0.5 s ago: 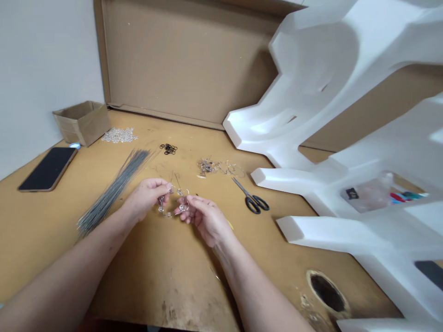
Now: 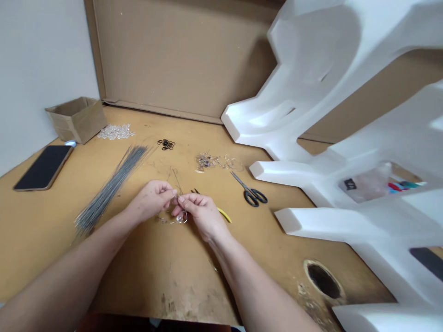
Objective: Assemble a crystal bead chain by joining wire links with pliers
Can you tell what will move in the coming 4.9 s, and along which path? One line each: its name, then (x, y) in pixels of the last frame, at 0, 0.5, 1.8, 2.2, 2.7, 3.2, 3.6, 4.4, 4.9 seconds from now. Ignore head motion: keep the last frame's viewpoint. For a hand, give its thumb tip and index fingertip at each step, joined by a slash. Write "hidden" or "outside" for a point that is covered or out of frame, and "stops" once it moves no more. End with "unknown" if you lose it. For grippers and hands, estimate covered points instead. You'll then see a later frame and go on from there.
crystal bead chain with wire links: (176, 212) (176, 202) (178, 206) (178, 209) (178, 204) (178, 202) (177, 201) (179, 204) (181, 204)
left hand: (177, 192)/(172, 201) (177, 179)/(177, 190) (179, 190)/(177, 193) (176, 198)/(174, 188) (173, 187)/(176, 189) (179, 191)/(174, 193) (175, 194)/(171, 183) (180, 193)/(176, 191) (179, 202)/(179, 190)
right hand: (176, 195)/(174, 206) (184, 189)/(181, 196) (185, 189)/(187, 197) (183, 192)/(186, 200) (186, 189)/(188, 197) stops

